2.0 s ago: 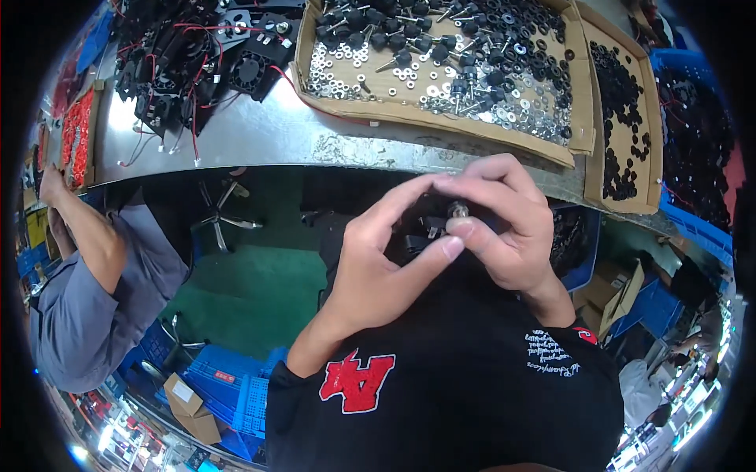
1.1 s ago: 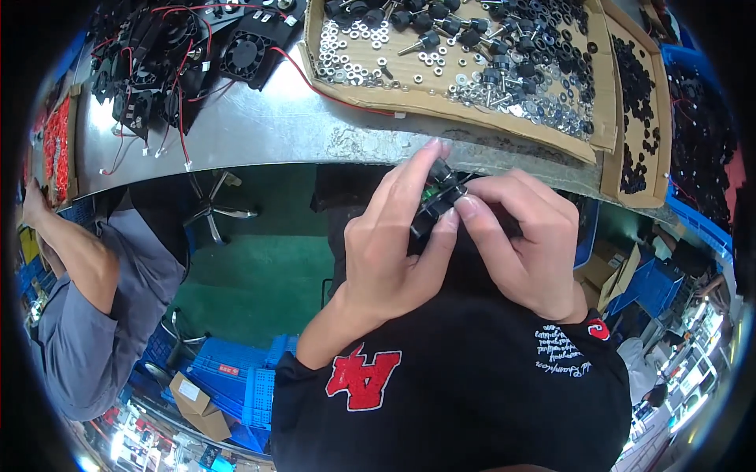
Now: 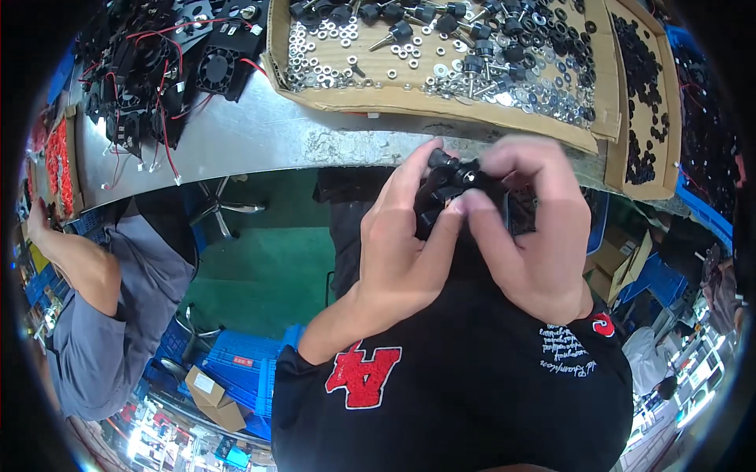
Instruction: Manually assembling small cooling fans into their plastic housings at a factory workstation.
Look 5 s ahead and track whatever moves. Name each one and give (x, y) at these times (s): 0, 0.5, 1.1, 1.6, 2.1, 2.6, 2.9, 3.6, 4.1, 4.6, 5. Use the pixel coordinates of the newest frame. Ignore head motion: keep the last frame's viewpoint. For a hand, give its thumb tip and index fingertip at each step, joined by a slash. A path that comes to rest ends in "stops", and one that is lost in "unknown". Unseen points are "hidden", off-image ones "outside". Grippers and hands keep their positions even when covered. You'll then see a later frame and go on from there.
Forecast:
black fan assembly with bracket and red wire: (446, 189) (440, 202) (438, 190) (438, 187) (439, 189) (443, 183) (442, 181) (467, 194) (496, 210) (484, 186) (458, 187)
small silver nut: (469, 177) (462, 190) (464, 176) (466, 175) (467, 180) (470, 158) (478, 160) (475, 164) (482, 188) (473, 182) (466, 177)
left hand: (461, 202)/(438, 143) (458, 213)/(440, 155) (457, 198)/(425, 139) (457, 196)/(415, 126) (454, 193)/(406, 130) (469, 206)/(430, 124) (471, 192)/(461, 119) (474, 200)/(472, 152) (488, 207)/(475, 168) (487, 179)/(475, 156) (478, 193)/(468, 169)
right hand: (483, 183)/(490, 165) (477, 198)/(486, 191) (477, 184)/(483, 167) (475, 184)/(477, 182) (472, 195)/(479, 178) (488, 171)/(495, 153) (493, 184)/(491, 140) (495, 167)/(492, 136) (510, 189)/(565, 109) (526, 197)/(540, 167) (509, 190)/(503, 162)

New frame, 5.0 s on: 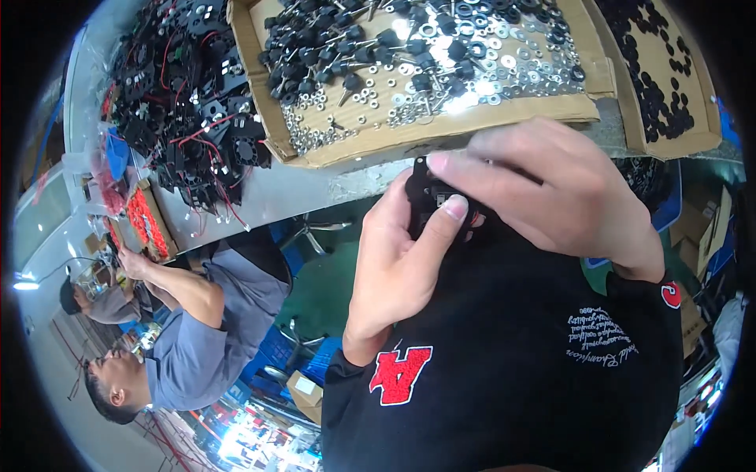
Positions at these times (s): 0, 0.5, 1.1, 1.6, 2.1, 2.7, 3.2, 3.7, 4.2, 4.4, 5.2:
black fan assembly with bracket and red wire: (439, 201) (419, 204) (426, 223) (425, 222) (434, 229) (431, 228) (436, 227) (437, 223) (418, 201) (415, 178) (435, 179)
small silver nut: (441, 191) (438, 187) (447, 203) hidden hidden hidden hidden hidden hidden (437, 170) hidden
left hand: (462, 201)/(459, 177) (433, 206)/(439, 186) (440, 218)/(449, 194) (445, 231)/(450, 207) (459, 238)/(459, 209) (453, 239)/(456, 213) (462, 235)/(464, 217) (452, 237)/(453, 215) (434, 217)/(397, 166) (429, 194)/(375, 153) (446, 184)/(397, 146)
right hand: (493, 190)/(464, 170) (510, 216)/(462, 146) (455, 225)/(406, 160) (475, 220)/(440, 221) (475, 230)/(441, 217) (472, 224)/(453, 210) (492, 239)/(453, 222) (484, 248)/(454, 228) (479, 194)/(454, 172) (457, 171)/(454, 160) (458, 177)/(462, 165)

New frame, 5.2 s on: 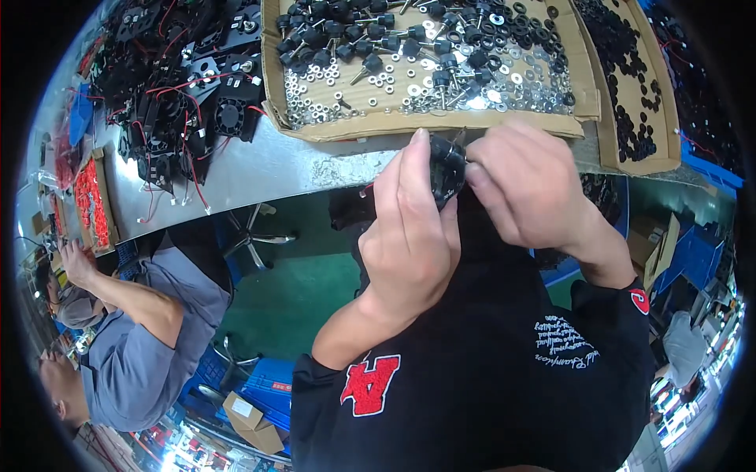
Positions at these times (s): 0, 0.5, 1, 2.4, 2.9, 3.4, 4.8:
black fan assembly with bracket and red wire: (444, 170) (441, 163) (430, 159) (422, 164) (429, 163) (422, 163) (104, 93)
left hand: (447, 180)/(421, 128) (444, 179)/(416, 127) (437, 174)/(407, 122) (426, 183)/(410, 120) (435, 182)/(415, 121) (428, 179)/(396, 122) (123, 87)/(94, 93)
right hand: (466, 171)/(473, 159) (473, 168)/(473, 155) (468, 169)/(469, 154) (468, 154)/(466, 178) (460, 158)/(459, 183) (451, 171)/(460, 144) (619, 125)/(636, 113)

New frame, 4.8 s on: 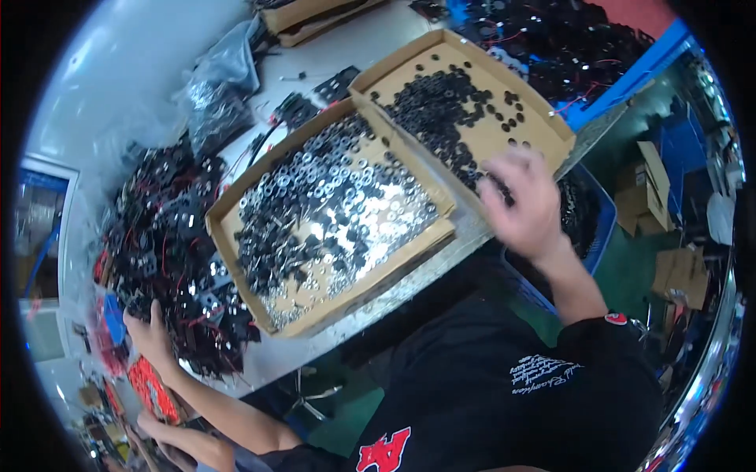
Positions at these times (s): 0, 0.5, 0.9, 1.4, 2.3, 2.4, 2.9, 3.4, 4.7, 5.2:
black fan assembly with bracket and red wire: hidden hidden (517, 69) (375, 308) (301, 371) (297, 376) (343, 349) (393, 324) (356, 332) (362, 328)
black knob with threaded stud: hidden hidden hidden hidden (352, 195) (346, 189) (381, 231) (426, 285) (404, 316) (402, 314)
black rubber washer: hidden hidden hidden hidden hidden hidden (466, 130) (419, 294) (384, 322) hidden
left hand: (154, 301)/(130, 303) (222, 342)/(229, 344) (370, 324)/(369, 322) (382, 310)/(369, 289) (326, 356)/(294, 343) (329, 367)/(297, 342) (367, 352)/(359, 324) (423, 310)/(399, 288) (379, 318)/(380, 304) (390, 320)/(389, 307)
right hand: (490, 185)/(493, 165) (544, 63)/(569, 46) (509, 79)/(514, 38) (416, 288)/(393, 240) (355, 206)/(367, 190) (345, 202)/(360, 185) (472, 134)/(477, 126) (429, 294)/(422, 283) (405, 334)/(405, 305) (396, 336)/(382, 312)

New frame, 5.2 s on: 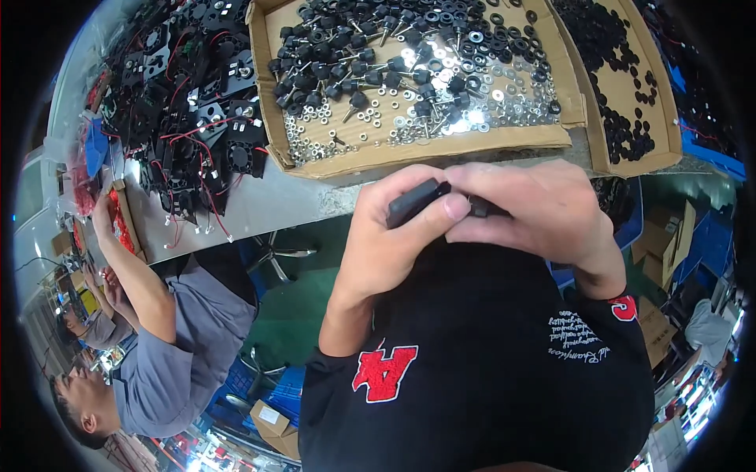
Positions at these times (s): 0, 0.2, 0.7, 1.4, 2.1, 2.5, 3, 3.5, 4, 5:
black fan assembly with bracket and red wire: (418, 204) (424, 222) (373, 239) (395, 203) (452, 208) (407, 209) (292, 207) (340, 207) (351, 205) (379, 201)
black knob with threaded stud: (482, 208) (486, 191) (493, 191) (442, 191) (467, 134) (482, 100) (425, 188) (356, 205) (351, 198) (376, 204)
left hand: (464, 208)/(463, 190) (451, 214)/(475, 182) (348, 212)/(404, 175) (381, 169)/(394, 164) (465, 237)/(416, 112) (423, 193)/(375, 143) (281, 206)/(320, 154) (282, 200)/(369, 171) (305, 200)/(367, 158) (403, 199)/(368, 158)
right hand: (457, 232)/(461, 194) (473, 209)/(475, 170) (495, 204)/(494, 169) (456, 217)/(443, 186) (464, 180)/(443, 148) (483, 112)/(473, 68) (437, 205)/(422, 167) (363, 209)/(346, 184) (385, 200)/(355, 175) (419, 207)/(396, 157)

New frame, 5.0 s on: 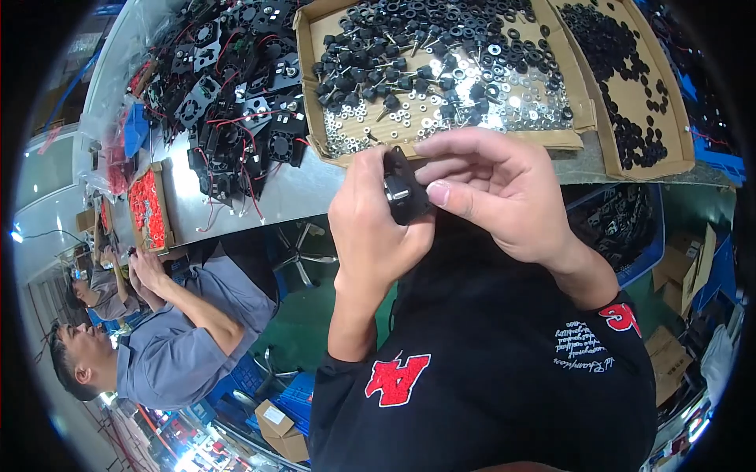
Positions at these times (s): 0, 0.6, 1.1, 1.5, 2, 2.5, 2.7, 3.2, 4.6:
black fan assembly with bracket and red wire: (404, 189) (422, 190) (424, 178) (425, 188) (452, 219) (453, 196) (458, 190) (465, 184) (465, 161)
black knob with threaded stud: (402, 195) (425, 202) (428, 188) (423, 203) (446, 231) (451, 202) (455, 200) (467, 195) (466, 169)
black ring washer: hidden hidden hidden hidden (514, 43) (489, 137) (453, 202) (461, 194) (466, 170)
left hand: (427, 193)/(396, 152) (438, 190)/(398, 138) (428, 181)/(405, 125) (425, 179)/(399, 143) (434, 183)/(435, 167) (427, 173)/(418, 168) (435, 171)/(427, 168) (434, 174)/(426, 164) (446, 164)/(430, 136)
right hand: (439, 192)/(420, 148) (450, 222)/(442, 158) (455, 189)/(437, 116) (466, 196)/(437, 116) (526, 43)/(522, 33) (505, 151)/(492, 125) (469, 206)/(453, 185) (475, 213)/(463, 181) (529, 85)/(525, 76)

